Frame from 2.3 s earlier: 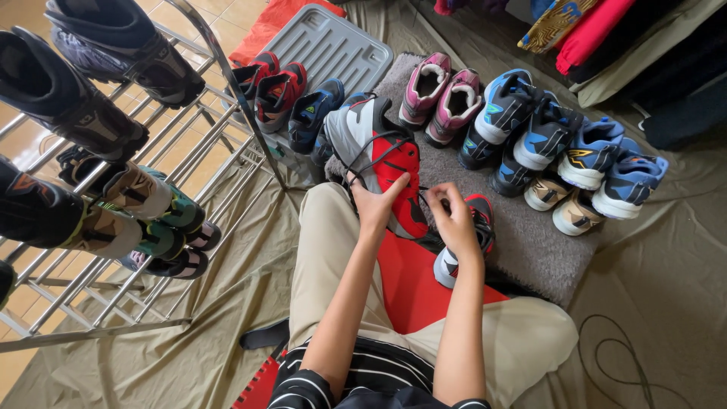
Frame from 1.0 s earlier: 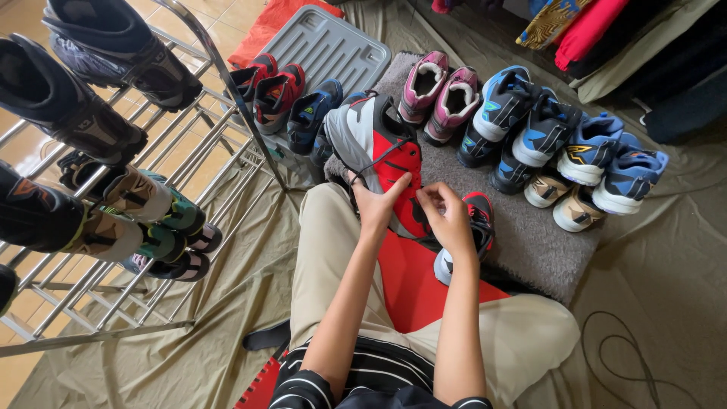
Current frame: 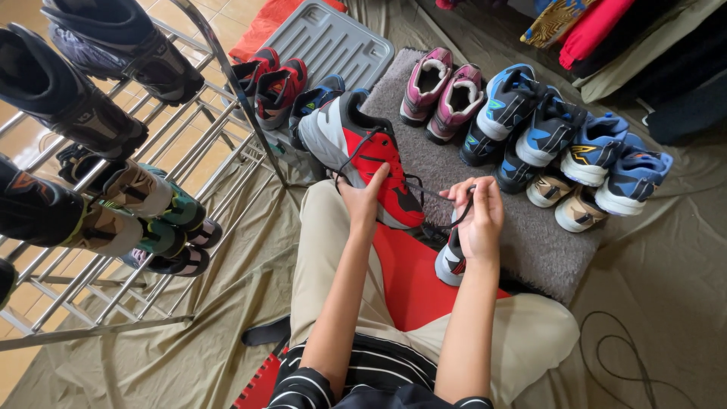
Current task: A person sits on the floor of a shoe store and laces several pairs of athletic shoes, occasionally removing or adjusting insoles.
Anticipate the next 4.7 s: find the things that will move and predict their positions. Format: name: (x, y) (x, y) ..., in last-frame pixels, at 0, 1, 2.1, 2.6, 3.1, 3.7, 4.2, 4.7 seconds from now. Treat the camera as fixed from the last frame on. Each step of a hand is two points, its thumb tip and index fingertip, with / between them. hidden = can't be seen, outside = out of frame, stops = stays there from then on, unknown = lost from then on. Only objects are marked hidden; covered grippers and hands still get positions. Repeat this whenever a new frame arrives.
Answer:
red and grey sneaker: (363, 157) (379, 160) (369, 159) (407, 175) (441, 179) (466, 176) (479, 181) (475, 172)
black shoelace: (437, 210) (423, 186) (394, 156) (428, 184) (421, 182) (438, 187) (369, 184) (429, 194)
left hand: (393, 161)/(341, 163) (413, 169)/(365, 162) (377, 162)/(341, 171) (392, 176)/(396, 160) (421, 179)/(418, 155) (443, 185)/(441, 187) (352, 172)/(325, 155) (442, 201)/(445, 195)
right hand: (486, 181)/(474, 191) (432, 189)/(428, 193) (448, 182)/(447, 174) (456, 176)/(440, 171) (470, 178)/(456, 172) (477, 180)/(480, 183) (499, 183)/(496, 183) (472, 176)/(490, 170)

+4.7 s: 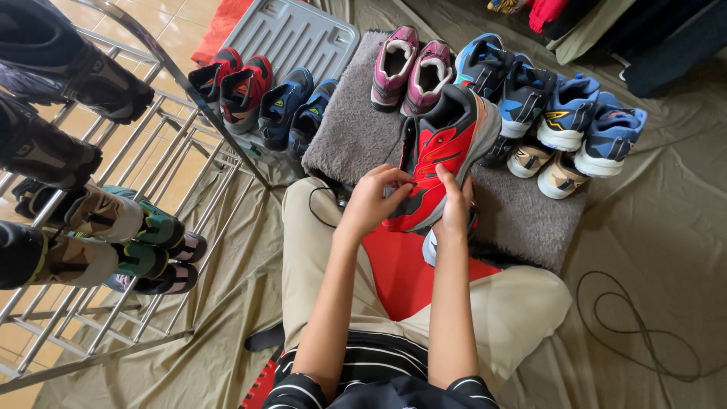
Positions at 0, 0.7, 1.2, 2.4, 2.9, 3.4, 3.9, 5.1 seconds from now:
red and grey sneaker: (443, 156) (447, 153) (448, 149) (441, 154) (451, 157) (433, 160) (412, 179) (440, 157)
black shoelace: (398, 184) (400, 184) (397, 178) (386, 181) (368, 174) (380, 199) (379, 200) (398, 193)
left hand: (411, 190)/(413, 183) (410, 195)/(402, 189) (407, 178)/(398, 180) (388, 178)/(380, 184) (359, 171)/(350, 177) (377, 200)/(386, 186) (364, 172)/(371, 162) (409, 195)/(399, 195)
right hand: (439, 160)/(459, 151) (429, 162)/(458, 151) (421, 161)/(460, 148) (408, 161)/(467, 155) (423, 156)/(479, 161) (414, 171)/(457, 151) (400, 199)/(427, 161) (403, 162)/(459, 153)

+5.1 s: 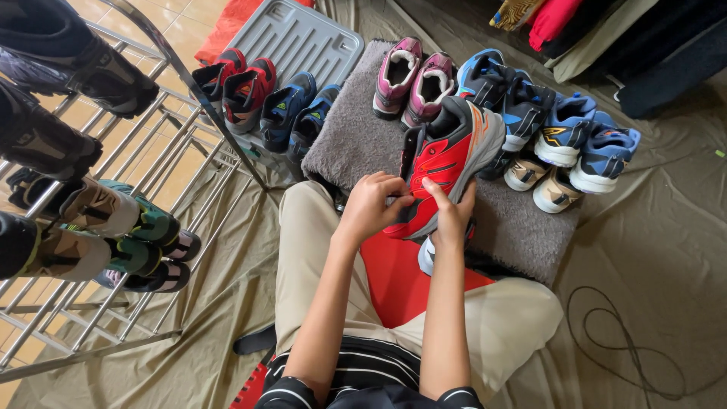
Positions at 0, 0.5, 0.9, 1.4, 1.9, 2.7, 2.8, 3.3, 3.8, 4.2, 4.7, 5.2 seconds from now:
red and grey sneaker: (446, 165) (452, 164) (455, 161) (454, 166) (463, 166) (468, 162) (469, 163) (495, 175) (463, 168) (422, 200) (412, 228) (426, 179)
black shoelace: (403, 199) (396, 186) (411, 191) (404, 190) (375, 190) (417, 192) (418, 194) (381, 195) (397, 194) (375, 207) (360, 196) (385, 166)
left hand: (414, 201)/(404, 201) (389, 176)/(382, 165) (416, 195)/(405, 193) (392, 169)/(394, 185) (336, 161)/(344, 178) (425, 195)/(416, 193) (429, 197)/(418, 196) (337, 158)/(351, 167) (402, 204)/(399, 194) (383, 189)/(375, 183) (370, 175)/(357, 171) (390, 180)/(401, 193)
right hand: (410, 169)/(464, 162) (429, 166)/(480, 171) (419, 162)/(477, 167) (424, 166)/(479, 168) (436, 175)/(486, 182) (434, 175)/(487, 178) (434, 170)/(488, 174) (490, 177)/(518, 186) (455, 177)/(478, 169) (417, 209)/(432, 185) (422, 224)/(413, 203) (451, 177)/(437, 172)

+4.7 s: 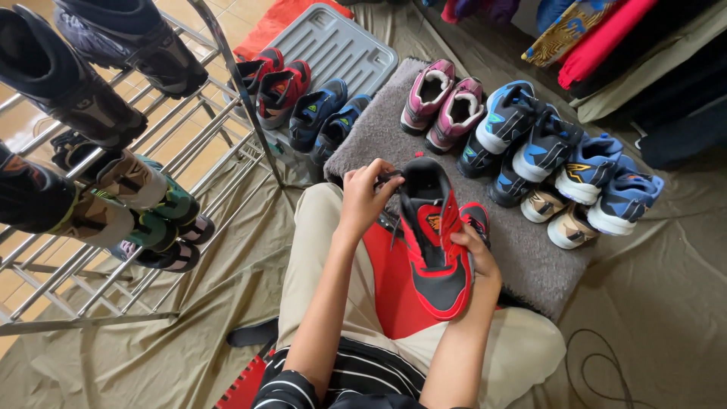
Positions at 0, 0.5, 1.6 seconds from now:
red and grey sneaker: (434, 239) (452, 194) (376, 159)
black shoelace: (392, 199) (413, 175) (337, 158)
left hand: (405, 180)/(393, 174) (420, 189)/(425, 204) (370, 168)/(375, 159)
right hand: (445, 235)/(437, 214) (479, 194)/(463, 188) (391, 207)/(401, 191)

